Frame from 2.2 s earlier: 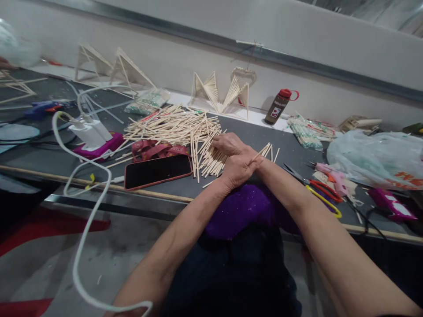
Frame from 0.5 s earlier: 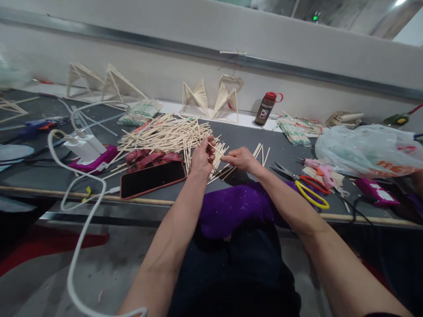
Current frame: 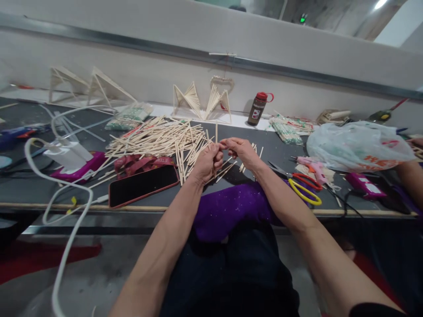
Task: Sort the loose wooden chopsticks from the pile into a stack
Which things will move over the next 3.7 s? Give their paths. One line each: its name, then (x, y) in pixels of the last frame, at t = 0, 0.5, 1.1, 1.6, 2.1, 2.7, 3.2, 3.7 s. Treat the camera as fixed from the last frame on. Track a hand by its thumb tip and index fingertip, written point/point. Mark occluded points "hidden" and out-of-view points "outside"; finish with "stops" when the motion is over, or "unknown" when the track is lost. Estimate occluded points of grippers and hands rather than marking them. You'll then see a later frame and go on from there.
wooden chopstick: (217, 141) (229, 157) (234, 158) (228, 162) (222, 152) (222, 152) (222, 152) hidden
wooden chopstick: (221, 148) (234, 140) (235, 152) (245, 143) (237, 150) (236, 154) (236, 155) (229, 144)
left hand: (221, 144)/(222, 150) (238, 161)/(237, 164) (234, 162)/(236, 164) (233, 170)/(231, 171) (230, 158)/(230, 161) (236, 166)/(232, 167) (237, 168)/(233, 169) (229, 154)/(229, 155)
right hand: (225, 141)/(221, 144) (228, 146)/(228, 152) (231, 147)/(234, 154) (244, 131)/(244, 139) (236, 141)/(237, 145) (244, 133)/(244, 136) (247, 136)/(246, 138) (234, 154)/(237, 159)

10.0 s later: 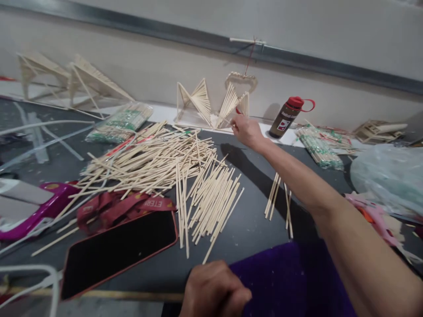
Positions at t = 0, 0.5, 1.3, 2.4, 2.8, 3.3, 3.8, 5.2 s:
wooden chopstick: (221, 131) (253, 213) (261, 172) (262, 171) (238, 171) (225, 175) (231, 171) (204, 175)
wooden chopstick: hidden hidden hidden hidden (228, 160) (249, 177) (244, 175) (236, 172)
left hand: (243, 290)/(239, 305) (235, 253)/(255, 269) (265, 207)/(257, 218) (265, 210)/(263, 217) (256, 202)/(254, 209) (244, 191)/(243, 197) (248, 194)/(245, 201) (220, 181)/(222, 185)
right hand: (234, 127)/(232, 125) (260, 213)/(247, 210) (253, 187)/(248, 183) (224, 168)/(223, 167) (249, 177)/(248, 176) (256, 200)/(252, 195) (250, 207)/(250, 204) (247, 196)/(251, 200)

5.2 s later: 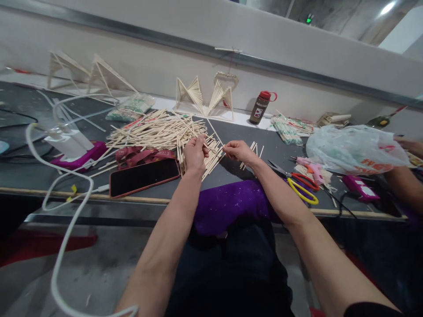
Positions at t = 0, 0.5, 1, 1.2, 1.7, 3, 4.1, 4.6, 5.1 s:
wooden chopstick: (194, 130) (268, 143) (265, 142) (265, 144) (263, 143) (260, 145) (262, 141) (256, 135) (228, 133)
left hand: (204, 135)/(206, 139) (252, 167)/(249, 166) (251, 167)/(246, 165) (251, 168)/(244, 166) (249, 167)/(245, 165) (248, 167)/(245, 167) (248, 166)/(245, 164) (244, 160)/(243, 163) (234, 152)/(235, 154)
right hand: (223, 149)/(226, 153) (223, 152)/(221, 149) (222, 151)/(219, 153) (226, 153)/(224, 155) (219, 158)/(216, 159) (227, 139)/(226, 138) unknown

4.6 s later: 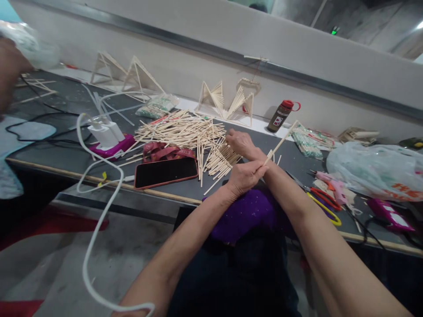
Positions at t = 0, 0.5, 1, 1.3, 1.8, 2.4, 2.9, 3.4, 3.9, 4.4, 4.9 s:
wooden chopstick: (281, 144) (252, 138) (255, 147) (254, 147) (257, 148) (218, 135) (216, 132) (286, 152) (237, 139) (240, 137) (240, 144)
wooden chopstick: hidden (254, 139) (256, 152) (254, 153) (256, 153) (239, 169) (234, 175) hidden hidden hidden hidden
wooden chopstick: hidden hidden hidden hidden hidden hidden hidden (255, 160) (273, 167) (288, 163) (301, 171)
left hand: (266, 168)/(263, 170) (256, 157)/(255, 160) (254, 170)/(253, 175) (251, 173)/(251, 176) (253, 172)/(253, 175) (225, 144)/(227, 148) (229, 149)/(230, 146) (268, 173)/(268, 172) (245, 155)/(245, 152) (251, 156)/(248, 157) (249, 157)/(248, 157)
right hand: (230, 141)/(229, 142) (252, 155)/(253, 154) (257, 167)/(256, 167) (255, 168)/(253, 166) (257, 164)/(257, 166) (254, 165)/(247, 166) (241, 156)/(234, 151) (249, 157)/(247, 158) (252, 159)/(251, 158) (250, 162)/(249, 164) (251, 166)/(251, 163)

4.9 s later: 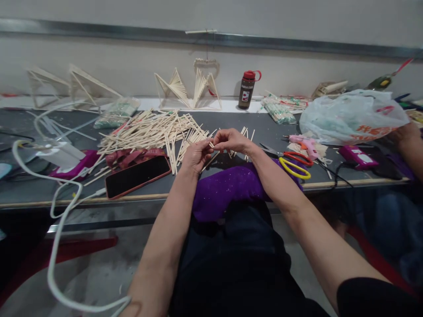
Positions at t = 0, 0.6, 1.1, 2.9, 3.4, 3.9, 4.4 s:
wooden chopstick: (200, 130) (202, 129) (203, 129) (199, 124) (218, 128) (220, 131) (203, 135)
wooden chopstick: (208, 141) (225, 134) (249, 136) (273, 137) stops
left hand: (213, 141)/(213, 142) (217, 141)/(216, 144) (219, 141)/(218, 144) (215, 141)/(215, 145) (226, 153)/(225, 157) (224, 150)/(225, 154) (209, 138)/(209, 141)
right hand: (215, 149)/(216, 146) (218, 145)/(213, 142) (249, 149)/(235, 145) unknown

